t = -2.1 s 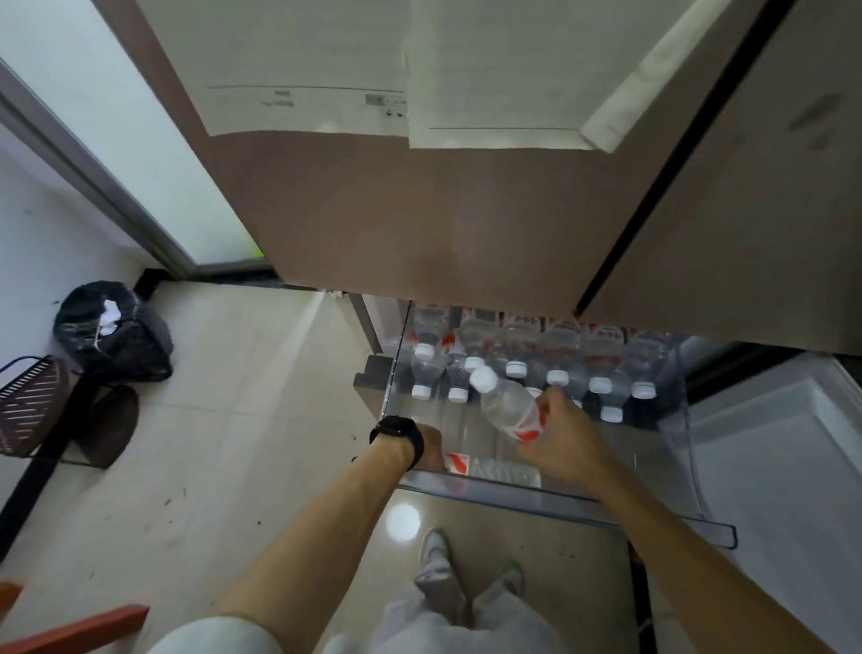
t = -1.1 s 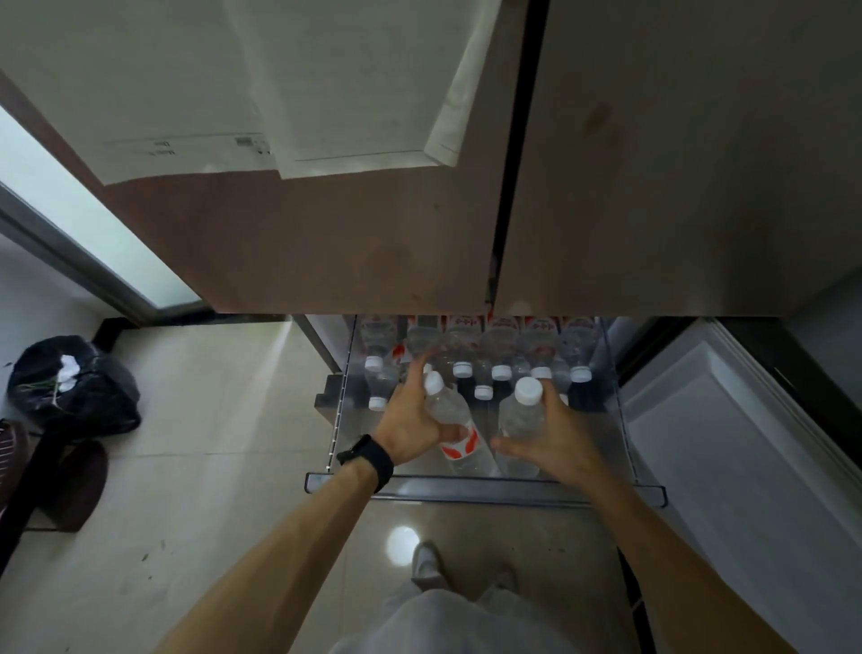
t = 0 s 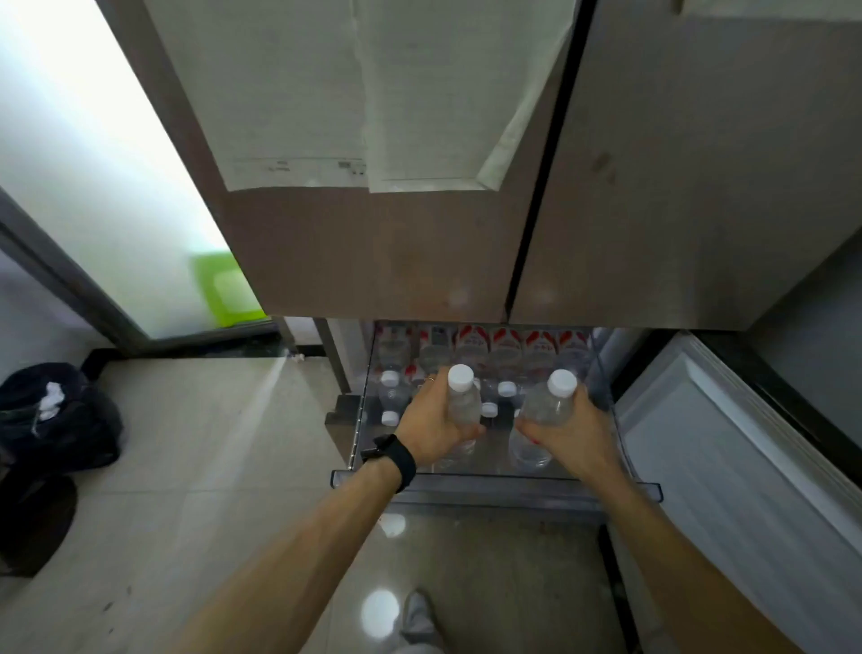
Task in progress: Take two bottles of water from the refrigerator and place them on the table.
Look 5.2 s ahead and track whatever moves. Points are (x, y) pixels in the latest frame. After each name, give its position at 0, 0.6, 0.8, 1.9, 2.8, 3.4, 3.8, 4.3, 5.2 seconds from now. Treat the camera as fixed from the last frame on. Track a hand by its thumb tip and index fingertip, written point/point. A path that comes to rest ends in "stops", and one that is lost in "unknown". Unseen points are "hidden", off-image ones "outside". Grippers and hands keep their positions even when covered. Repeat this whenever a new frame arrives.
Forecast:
clear water bottle with red label: (462, 409) outside outside hidden hidden hidden hidden hidden hidden
clear water bottle with red label: (543, 419) outside outside hidden hidden hidden hidden hidden hidden
left hand: (486, 427)/(467, 379) outside outside unknown
right hand: (515, 423)/(543, 389) outside/(372, 593) outside unknown

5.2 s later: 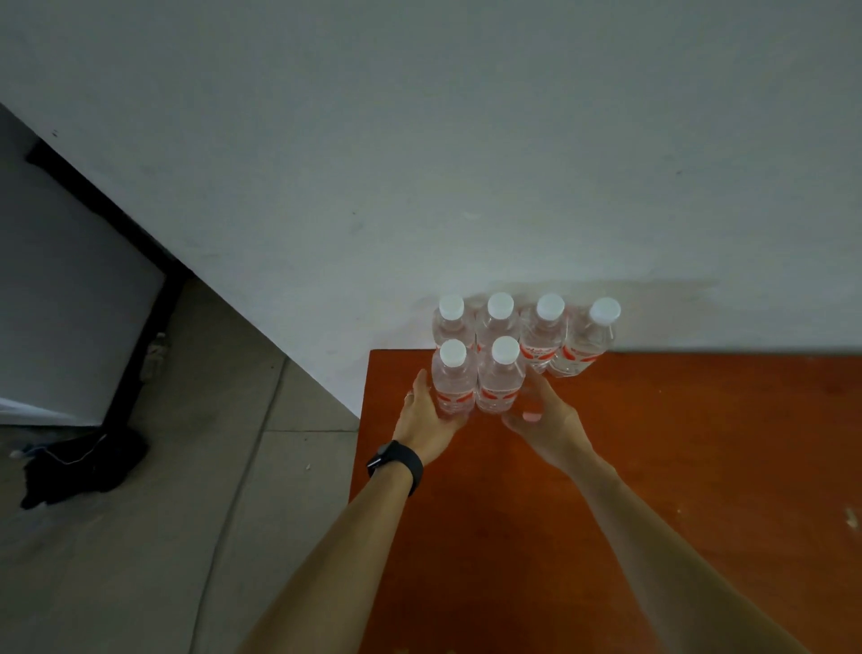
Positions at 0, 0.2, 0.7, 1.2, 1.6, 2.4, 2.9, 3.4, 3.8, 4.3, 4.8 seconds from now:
left hand: (480, 405)/(432, 364) (468, 451)/(450, 414) outside unknown
right hand: (500, 415)/(521, 359) (547, 442)/(549, 398) outside unknown

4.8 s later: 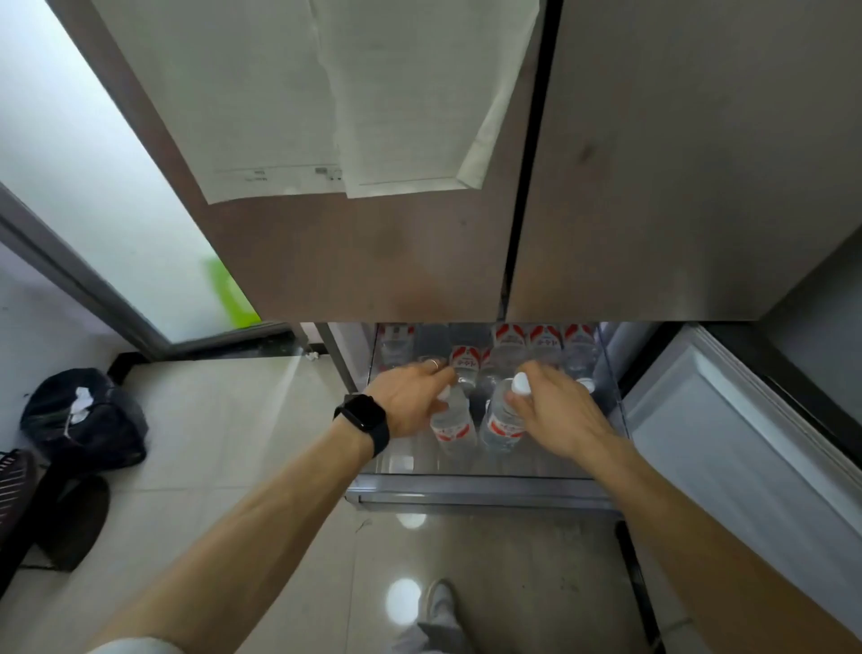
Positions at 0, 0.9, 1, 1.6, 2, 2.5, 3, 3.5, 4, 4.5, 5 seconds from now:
clear water bottle with red label: (453, 419) (465, 411) (466, 411) (370, 444) outside hidden hidden hidden hidden hidden hidden
clear water bottle with red label: (505, 417) (506, 408) (508, 410) (494, 435) outside hidden hidden hidden hidden hidden hidden
left hand: (445, 402)/(452, 376) (475, 435)/(469, 396) (478, 436)/(471, 395) (403, 478)/(372, 412) outside unknown
right hand: (513, 392)/(522, 384) (486, 435)/(497, 392) (485, 435)/(498, 392) (472, 479)/(480, 409) outside unknown

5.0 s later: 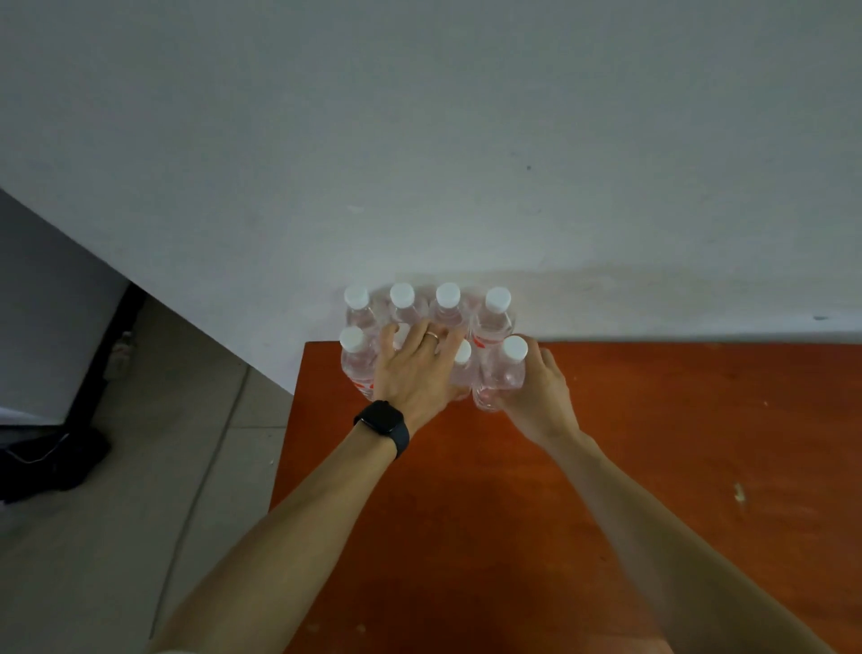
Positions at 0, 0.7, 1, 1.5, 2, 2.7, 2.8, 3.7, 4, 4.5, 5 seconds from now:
clear water bottle with red label: (462, 369) (453, 365) (453, 366) (453, 364) (456, 370) (465, 407) (465, 407) hidden hidden hidden hidden
left hand: (466, 389)/(451, 331) (456, 373)/(440, 315) (461, 370)/(438, 318) (459, 372)/(438, 316) (446, 368)/(448, 329) outside outside unknown
right hand: (482, 392)/(506, 340) (472, 387)/(506, 351) (472, 382)/(501, 345) (467, 383)/(503, 347) (494, 408)/(525, 361) outside outside unknown

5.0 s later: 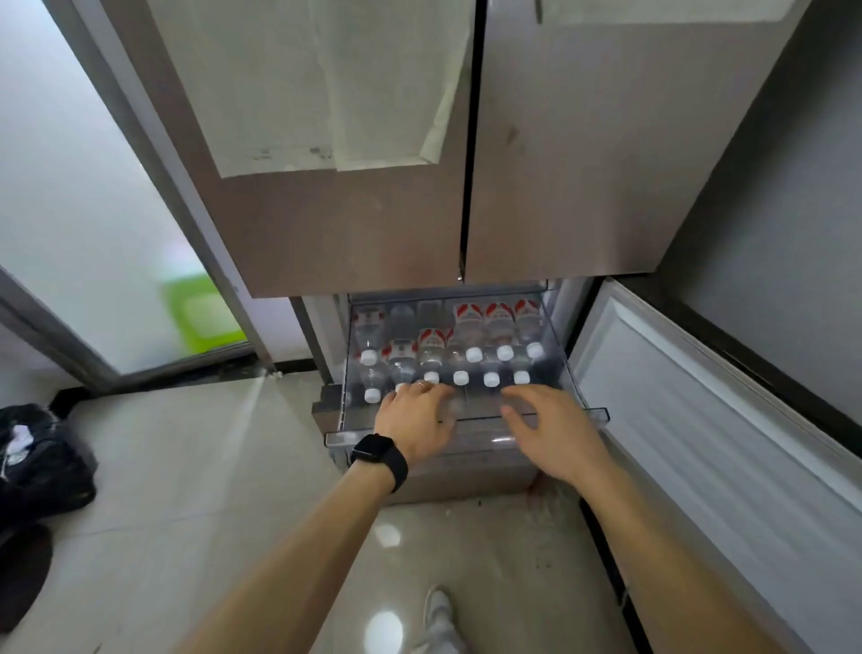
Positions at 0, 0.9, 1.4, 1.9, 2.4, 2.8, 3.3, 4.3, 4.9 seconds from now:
clear water bottle with red label: (469, 328) (470, 323) (459, 333) (433, 368) (442, 364) (441, 361) (443, 357) outside hidden
clear water bottle with red label: (500, 326) (499, 327) (506, 337) (501, 340) (474, 363) (475, 357) (480, 360) outside hidden
left hand: (450, 415)/(451, 387) (471, 343)/(470, 345) (458, 346)/(443, 360) (459, 352)/(437, 342) (456, 366)/(445, 355) (458, 394)/(448, 349) (455, 386)/(448, 352) outside unknown
right hand: (505, 409)/(502, 390) (502, 348)/(498, 352) (504, 349)/(502, 374) (517, 319)/(534, 318) (471, 357)/(475, 346) (448, 376)/(463, 358) (466, 377)/(472, 356) outside unknown

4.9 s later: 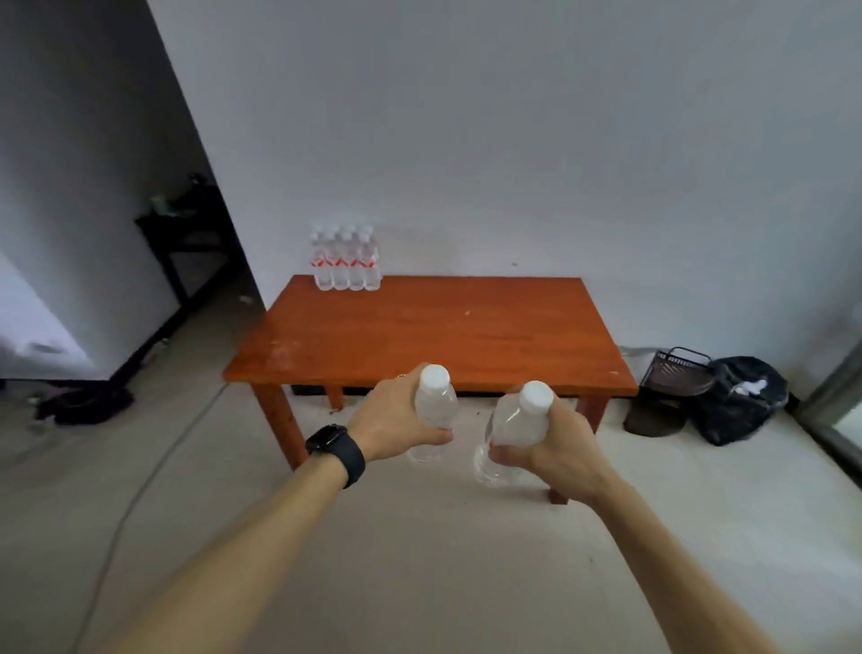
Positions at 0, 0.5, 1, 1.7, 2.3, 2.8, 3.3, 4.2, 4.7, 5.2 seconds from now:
clear water bottle with red label: (434, 411) (295, 343) (292, 292) (292, 262) (303, 245) (307, 248) (307, 249) (306, 249) hidden hidden
clear water bottle with red label: (513, 433) (359, 340) (339, 277) (310, 263) (316, 241) (322, 249) (322, 247) (322, 250) hidden hidden
left hand: (457, 434)/(446, 387) (320, 355)/(309, 331) (308, 309)/(301, 292) (308, 281)/(304, 271) (316, 262)/(309, 252) (317, 267)/(312, 257) (319, 266)/(313, 260) (360, 280)/(368, 278) (518, 328)/(543, 320) (809, 499)/outside
right hand: (489, 456)/(508, 403) (358, 367)/(369, 337) (340, 307)/(347, 286) (312, 288)/(320, 276) (321, 263)/(332, 250) (321, 271)/(338, 260) (317, 267)/(339, 259) (377, 278)/(386, 279) (531, 353)/(557, 353) (856, 613)/outside

